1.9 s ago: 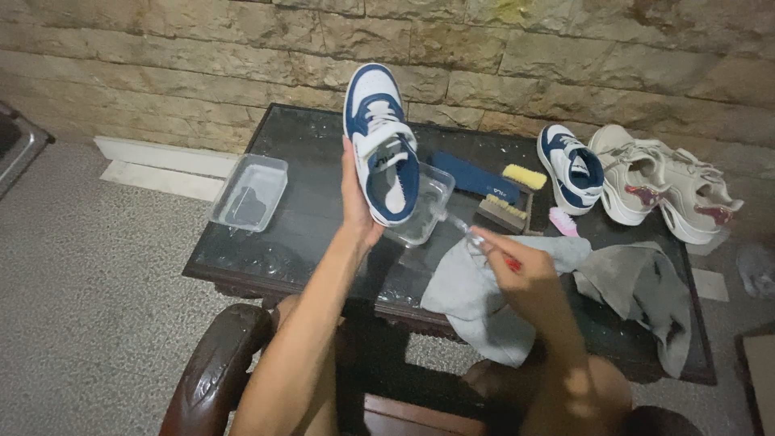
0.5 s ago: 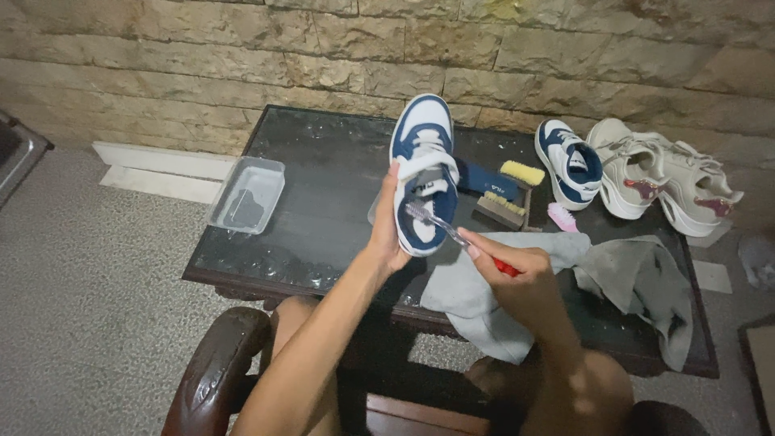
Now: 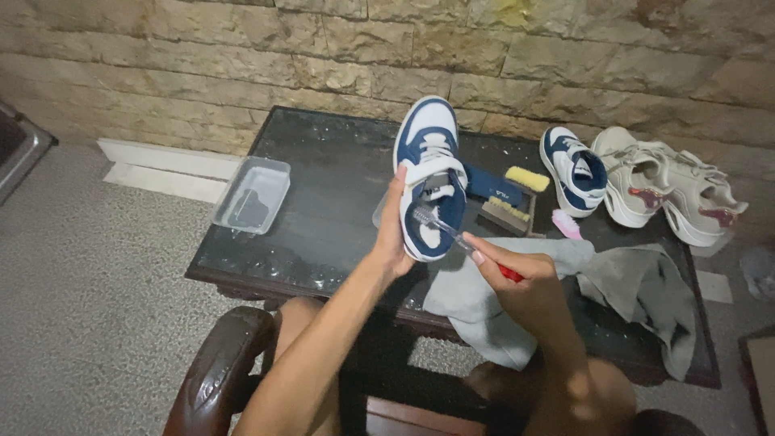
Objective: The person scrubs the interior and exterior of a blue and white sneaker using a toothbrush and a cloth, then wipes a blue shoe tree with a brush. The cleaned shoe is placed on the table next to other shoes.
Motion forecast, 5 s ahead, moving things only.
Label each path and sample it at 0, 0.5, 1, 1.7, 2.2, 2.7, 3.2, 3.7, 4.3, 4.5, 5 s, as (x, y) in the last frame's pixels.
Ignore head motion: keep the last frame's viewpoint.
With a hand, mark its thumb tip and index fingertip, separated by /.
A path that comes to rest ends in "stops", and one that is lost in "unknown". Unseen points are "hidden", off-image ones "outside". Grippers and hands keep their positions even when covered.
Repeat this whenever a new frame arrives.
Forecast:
blue and white sneaker: (430, 177) (426, 160) (421, 155) (403, 157) (407, 153) (425, 159) (415, 162) (410, 161) (428, 171) (421, 160) (405, 160)
clear toothbrush with red handle: (467, 245) (477, 264) (480, 236) (485, 235) (473, 256) (481, 256) (465, 263) (466, 259) (464, 254) (467, 247) (462, 257)
left hand: (400, 160)/(440, 166) (428, 180)/(415, 184) (417, 162)/(411, 177) (378, 140)/(413, 147) (391, 161)/(407, 160) (420, 171)/(422, 170) (408, 171)/(414, 180) (403, 167)/(415, 170) (423, 181)/(428, 188) (420, 173)/(418, 181) (403, 168)/(403, 168)
right hand: (477, 259)/(468, 240) (488, 273)/(480, 259) (486, 252)/(475, 226) (497, 254)/(491, 227) (487, 275)/(475, 254) (491, 272)/(482, 253) (469, 276)/(459, 258) (475, 272)/(469, 250) (471, 262)/(460, 244) (479, 262)/(466, 243) (467, 272)/(465, 247)

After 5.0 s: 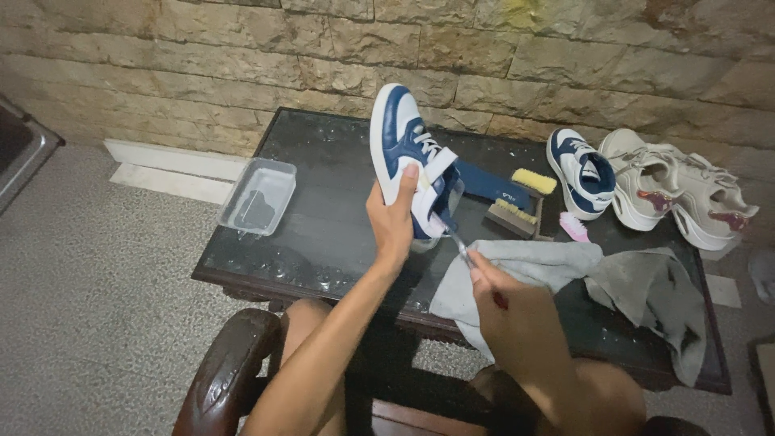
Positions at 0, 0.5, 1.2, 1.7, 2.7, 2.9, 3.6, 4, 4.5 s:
blue and white sneaker: (412, 162) (420, 167) (400, 159) (423, 154) (442, 178) (400, 162) (356, 150) (364, 150) (375, 151)
clear toothbrush with red handle: (470, 260) (468, 245) (465, 261) (489, 260) (480, 286) (503, 281) (444, 239) (464, 249) (476, 250)
left hand: (410, 170)/(410, 171) (417, 176)/(419, 179) (404, 172)/(398, 165) (421, 170)/(420, 170) (423, 202)/(431, 196) (378, 192)/(405, 160) (321, 170)/(371, 148) (333, 166)/(378, 148) (337, 166)/(374, 149)
right hand: (475, 276)/(472, 251) (475, 267)/(470, 241) (471, 282)/(469, 255) (497, 281)/(489, 251) (484, 299)/(469, 278) (517, 301)/(499, 278) (442, 249)/(435, 241) (475, 259)/(464, 248) (488, 261)/(495, 274)

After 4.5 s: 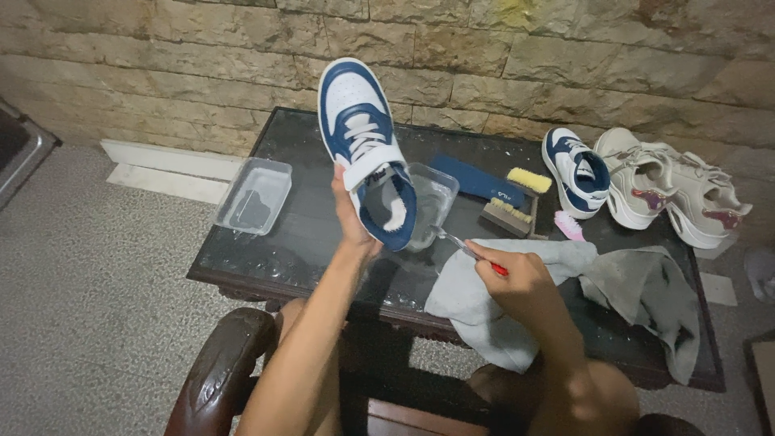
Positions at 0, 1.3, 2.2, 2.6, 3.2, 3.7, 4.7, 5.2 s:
blue and white sneaker: (367, 151) (440, 180) (445, 187) (446, 190) (433, 185) (441, 192) (438, 190) (433, 189)
clear toothbrush with red handle: (469, 249) (453, 285) (480, 258) (481, 258) (484, 256) (460, 278) (507, 247) (484, 233)
left hand: (329, 166)/(367, 149) (425, 198)/(429, 193) (432, 188)/(444, 193) (432, 184)/(447, 191) (425, 179)/(434, 193) (436, 185)/(440, 196) (444, 175)/(436, 201) (431, 178)/(438, 192)
right hand: (481, 259)/(488, 273) (456, 291)/(439, 273) (485, 272)/(469, 254) (484, 273)/(471, 249) (495, 272)/(481, 257) (465, 289)/(451, 274) (508, 266)/(519, 248) (495, 255)/(492, 234)

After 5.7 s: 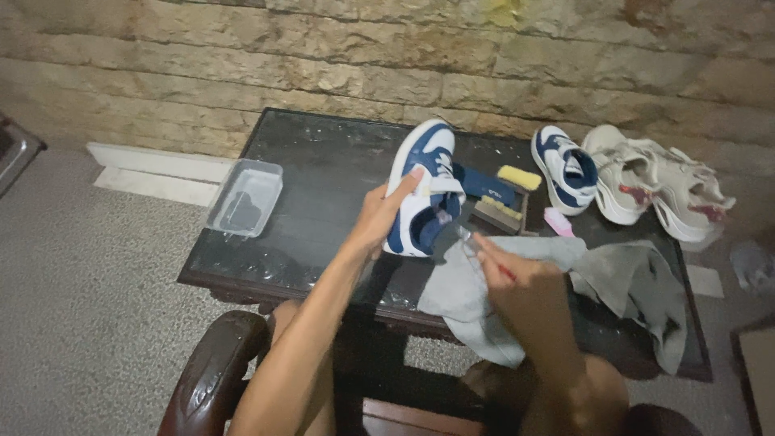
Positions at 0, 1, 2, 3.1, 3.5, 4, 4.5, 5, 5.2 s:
blue and white sneaker: (425, 188) (425, 185) (435, 195) (436, 195) (440, 198) (437, 196) (441, 199) (447, 197) (427, 179)
clear toothbrush with red handle: (476, 246) (476, 245) (457, 271) (468, 276) (480, 257) (454, 277) (488, 255) (450, 285) (464, 269)
left hand: (425, 171)/(419, 198) (428, 166)/(422, 190) (428, 188)/(436, 196) (431, 187)/(433, 200) (433, 191)/(437, 206) (430, 187)/(432, 202) (433, 192)/(437, 206) (433, 201)/(439, 205) (408, 193)/(406, 203)
right hand: (475, 261)/(476, 250) (478, 272)/(478, 255) (461, 286)/(445, 266) (472, 286)/(457, 273) (487, 274)/(477, 264) (461, 286)/(447, 273) (489, 266)/(480, 247) (445, 292)/(436, 277) (469, 279)/(455, 268)

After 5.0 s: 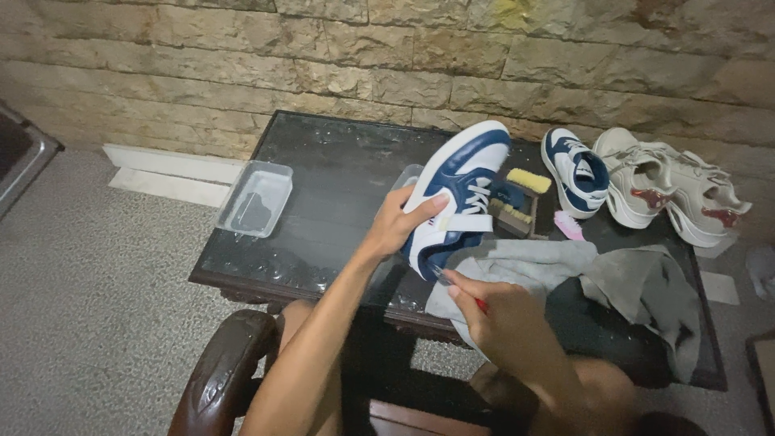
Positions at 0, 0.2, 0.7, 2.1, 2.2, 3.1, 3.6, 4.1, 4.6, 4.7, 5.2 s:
blue and white sneaker: (455, 199) (436, 181) (417, 186) (420, 205) (411, 202) (458, 205) (494, 258) (484, 260) (368, 186) (365, 185) (376, 184)
clear toothbrush with red handle: (458, 287) (472, 271) (482, 295) (535, 198) (533, 200) (490, 217) (536, 205) (550, 196) (453, 229) (448, 237) (454, 241)
left hand: (441, 203)/(447, 207) (417, 195)/(415, 205) (395, 212)/(416, 185) (425, 181)/(415, 187) (414, 169)/(402, 183) (362, 181)/(425, 179) (472, 216)/(503, 242) (466, 220)/(499, 223) (327, 165)/(383, 152) (318, 166)/(376, 150) (335, 169)/(377, 153)
right hand: (453, 294)/(444, 279) (478, 281)/(463, 270) (493, 311)/(481, 289) (537, 222)/(505, 235) (540, 222)/(514, 249) (497, 245)/(502, 248) (551, 228)/(538, 227) (561, 223)/(551, 213) (461, 239)/(461, 229) (451, 241)/(449, 231) (461, 251)/(458, 241)

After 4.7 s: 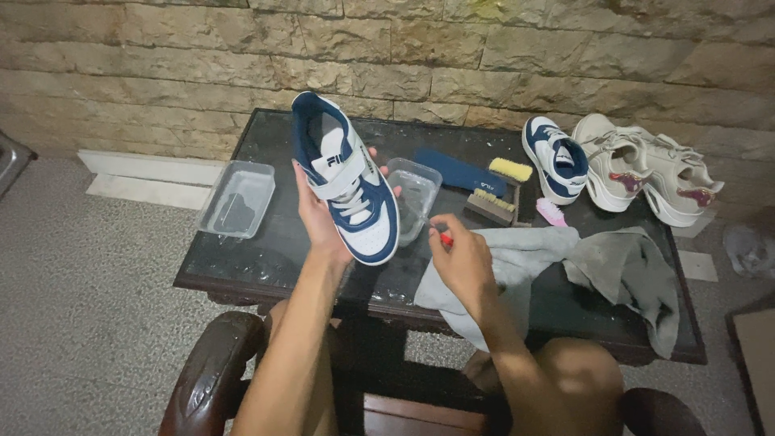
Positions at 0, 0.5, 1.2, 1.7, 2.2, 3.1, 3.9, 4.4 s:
blue and white sneaker: (345, 179) (357, 178) (373, 191) (420, 217) (445, 252) (431, 271) (438, 267) (434, 258)
clear toothbrush with red handle: (432, 228) (438, 231) (482, 237) (501, 214) (496, 238) (510, 248) (506, 251) (496, 237)
left hand: (297, 161)/(355, 143) (314, 164)/(357, 146) (324, 164)/(380, 149) (394, 173)/(445, 184) (435, 203)/(478, 228) (451, 223)/(463, 233) (451, 216)/(467, 228) (437, 204)/(459, 218)
right hand: (435, 232)/(433, 222) (445, 241)/(442, 231) (496, 249)/(492, 238) (517, 234)/(511, 217) (496, 247)/(494, 231) (526, 246)/(522, 249) (518, 260)/(513, 259) (502, 242)/(503, 241)

